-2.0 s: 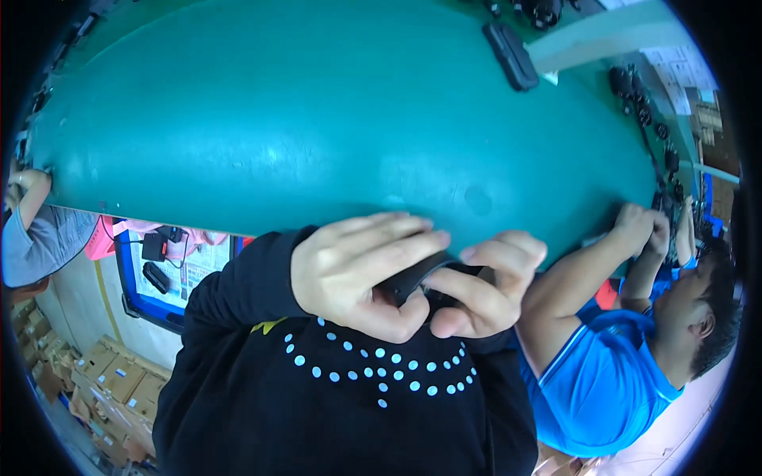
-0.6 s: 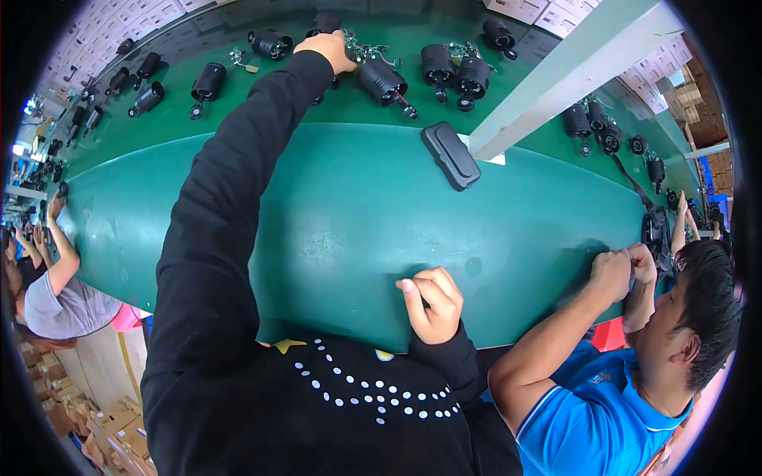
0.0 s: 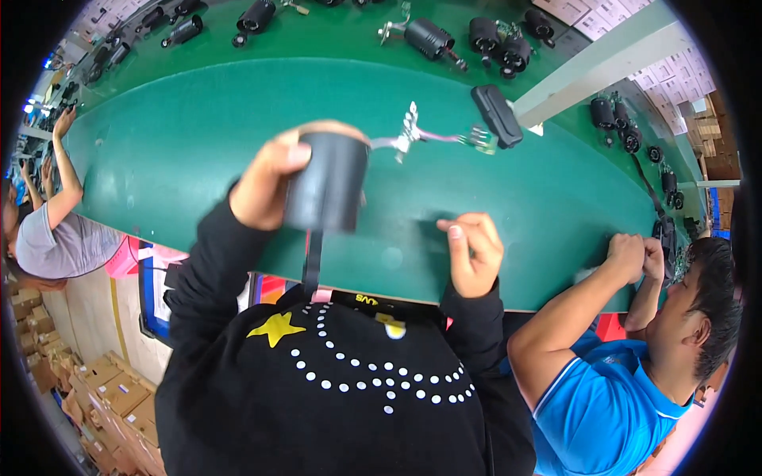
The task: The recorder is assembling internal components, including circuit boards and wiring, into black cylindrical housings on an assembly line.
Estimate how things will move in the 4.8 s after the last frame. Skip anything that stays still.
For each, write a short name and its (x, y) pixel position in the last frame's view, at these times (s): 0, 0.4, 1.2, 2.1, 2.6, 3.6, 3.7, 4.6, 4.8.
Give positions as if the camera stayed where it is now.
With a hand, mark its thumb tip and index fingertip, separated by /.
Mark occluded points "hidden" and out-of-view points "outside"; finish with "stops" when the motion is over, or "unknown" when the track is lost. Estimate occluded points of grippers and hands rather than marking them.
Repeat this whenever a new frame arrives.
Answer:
black cylindrical housing with circuit boards: (325, 182) (330, 281) (393, 270) (394, 261) stops
left hand: (300, 152)/(361, 139) (321, 242)/(378, 277) (399, 287)/(402, 245) (399, 279)/(403, 243) (398, 266)/(399, 240) (401, 265)/(405, 233) (402, 262)/(399, 232) (401, 253)/(398, 241) (400, 254)/(398, 242)
right hand: (446, 231)/(444, 227) (406, 256)/(408, 235) (447, 244)/(449, 253) (438, 264)/(436, 256) (418, 247)/(409, 244) (426, 274)/(431, 257) (418, 280)/(419, 261) (392, 264)/(398, 254) (391, 263)/(395, 254)

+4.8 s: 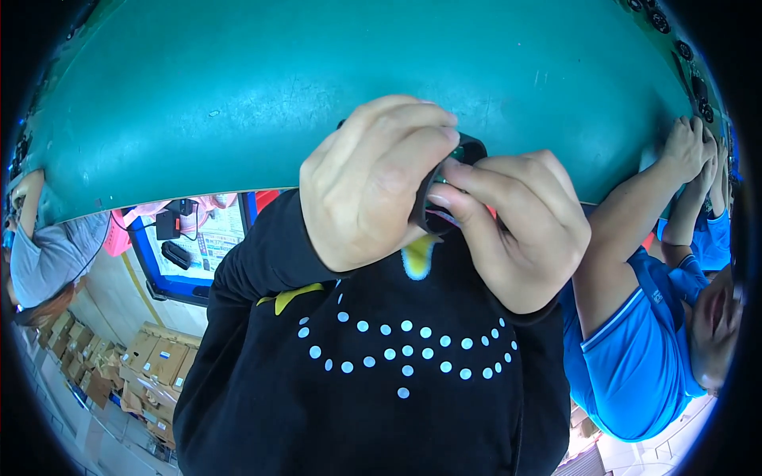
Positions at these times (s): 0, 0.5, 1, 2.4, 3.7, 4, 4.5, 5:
black cylindrical housing with circuit boards: (443, 184) (442, 211) (434, 217) (455, 244) (456, 223) (458, 228) (475, 228) (457, 225)
left hand: (458, 170)/(458, 138) (452, 223)/(463, 156) (441, 224)/(450, 164) (429, 302)/(473, 162) (475, 254)/(467, 177) (470, 271)/(467, 183) (484, 243)/(480, 191) (487, 230)/(475, 239)
right hand: (439, 201)/(450, 177) (439, 227)/(451, 200) (433, 233)/(441, 209) (497, 342)/(508, 310) (462, 233)/(463, 221) (456, 245)/(456, 233) (472, 254)/(462, 246) (492, 310)/(490, 240)

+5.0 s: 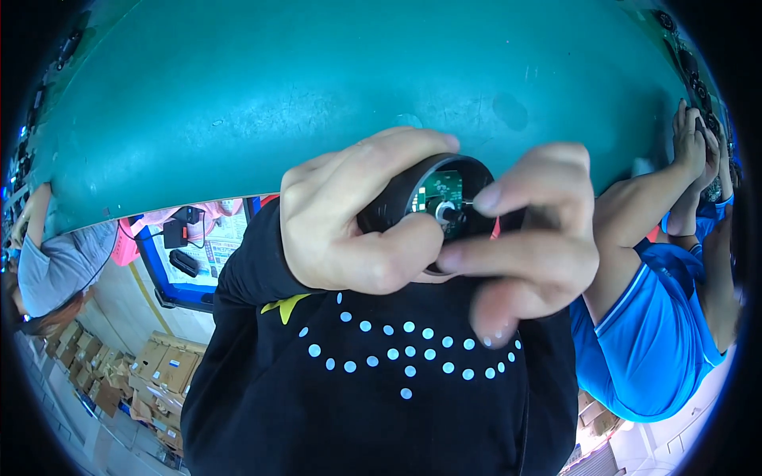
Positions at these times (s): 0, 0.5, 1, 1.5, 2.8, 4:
black cylindrical housing with circuit boards: (431, 212) (442, 223) (446, 254) outside hidden hidden
left hand: (457, 212)/(438, 219) (463, 225)/(425, 243) (408, 264)/(461, 191) unknown
right hand: (456, 288)/(455, 220) (448, 391)/(435, 254) (485, 433)/(439, 319) unknown

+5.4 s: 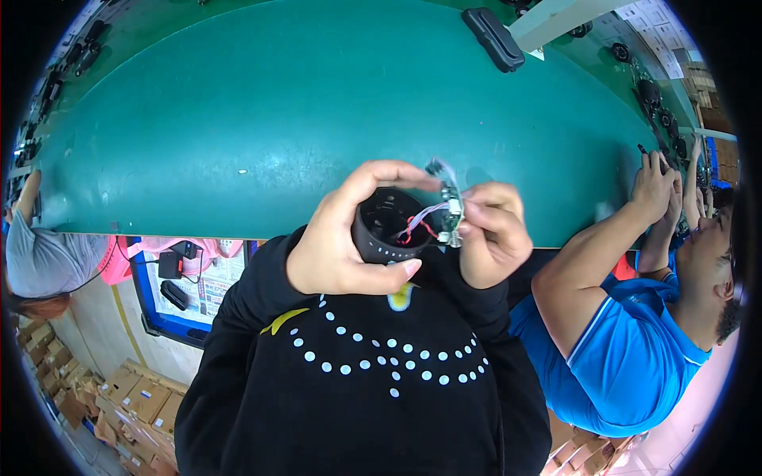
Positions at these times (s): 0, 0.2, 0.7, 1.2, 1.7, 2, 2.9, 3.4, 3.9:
black cylindrical housing with circuit boards: (392, 226) (388, 214) (409, 216) (425, 219) (422, 220) (439, 220) (420, 215) (424, 222) (413, 218)
left hand: (409, 262)/(415, 180) (404, 233)/(406, 165) (415, 231)/(427, 177) (423, 243)/(442, 197) (424, 237)/(442, 201) (422, 233)/(433, 201) (422, 212)/(428, 202) (421, 209)/(433, 180) (424, 219)/(436, 186)
right hand: (465, 219)/(456, 209) (469, 210)/(459, 205) (468, 191)/(446, 193) (472, 232)/(479, 213) (436, 229)/(447, 211) (424, 223)/(437, 205) (438, 225)/(443, 203) (435, 243)/(447, 228) (425, 229)/(426, 217)

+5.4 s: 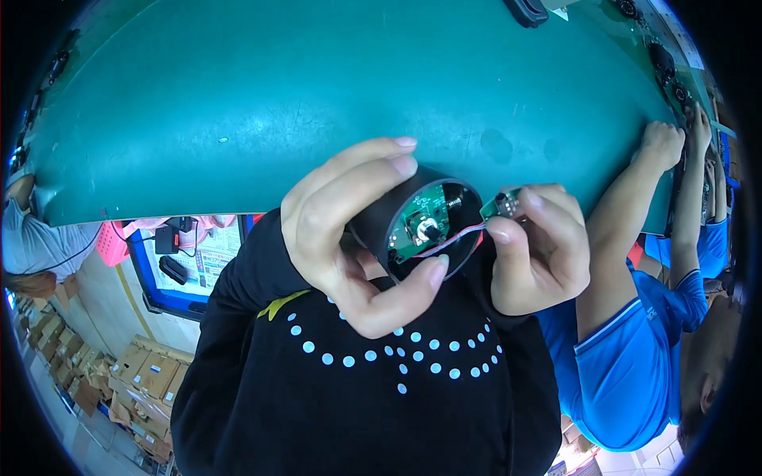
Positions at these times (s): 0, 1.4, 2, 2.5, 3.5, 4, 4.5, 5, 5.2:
black cylindrical housing with circuit boards: (419, 223) (431, 219) (430, 228) (435, 243) (424, 207) (439, 202) (434, 237) (434, 254) (429, 234)
left hand: (434, 250)/(407, 164) (427, 217)/(451, 201) (386, 242)/(427, 169) (393, 254)/(430, 179) (406, 225)/(418, 163) (414, 217)/(439, 154) (430, 238)/(442, 225) (431, 267)/(431, 254) (429, 245)/(427, 235)
right hand: (473, 232)/(519, 202) (447, 233)/(462, 218) (443, 358)/(441, 253) (468, 371)/(442, 267) (490, 353)/(442, 260) (443, 354)/(441, 237) (468, 371)/(436, 261) (466, 327)/(453, 267) (443, 253)/(445, 224)

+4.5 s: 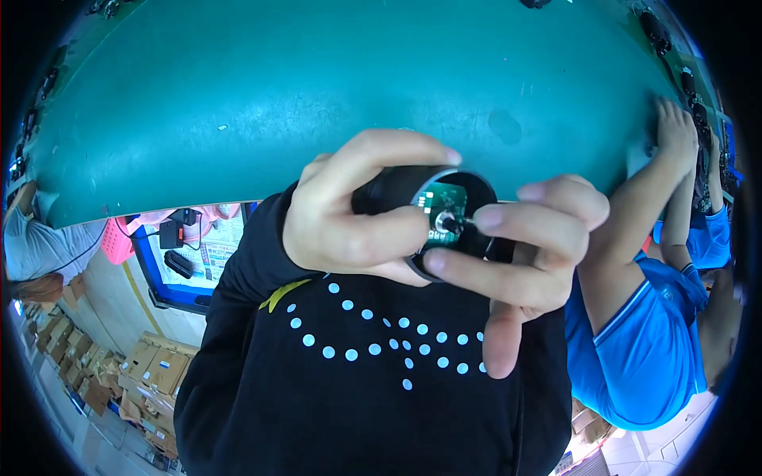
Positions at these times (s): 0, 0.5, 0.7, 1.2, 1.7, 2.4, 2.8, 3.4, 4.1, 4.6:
black cylindrical housing with circuit boards: (433, 217) (434, 237) (428, 214) (435, 202) (444, 207) (457, 199) (456, 204) (448, 199) (457, 209) (493, 163)
left hand: (430, 219)/(441, 201) (433, 253)/(430, 238) (430, 228)/(426, 215) (453, 240)/(434, 191) (455, 239)/(439, 181) (462, 235)/(448, 182) unknown
right hand: (475, 380)/(436, 246) (473, 327)/(457, 252) (446, 237)/(447, 201) (440, 218)/(441, 194) (442, 221)/(446, 206) (455, 211)/(458, 203) (451, 220)/(453, 211) (452, 214)/(456, 197) (434, 246)/(414, 134) (441, 204)/(489, 90)

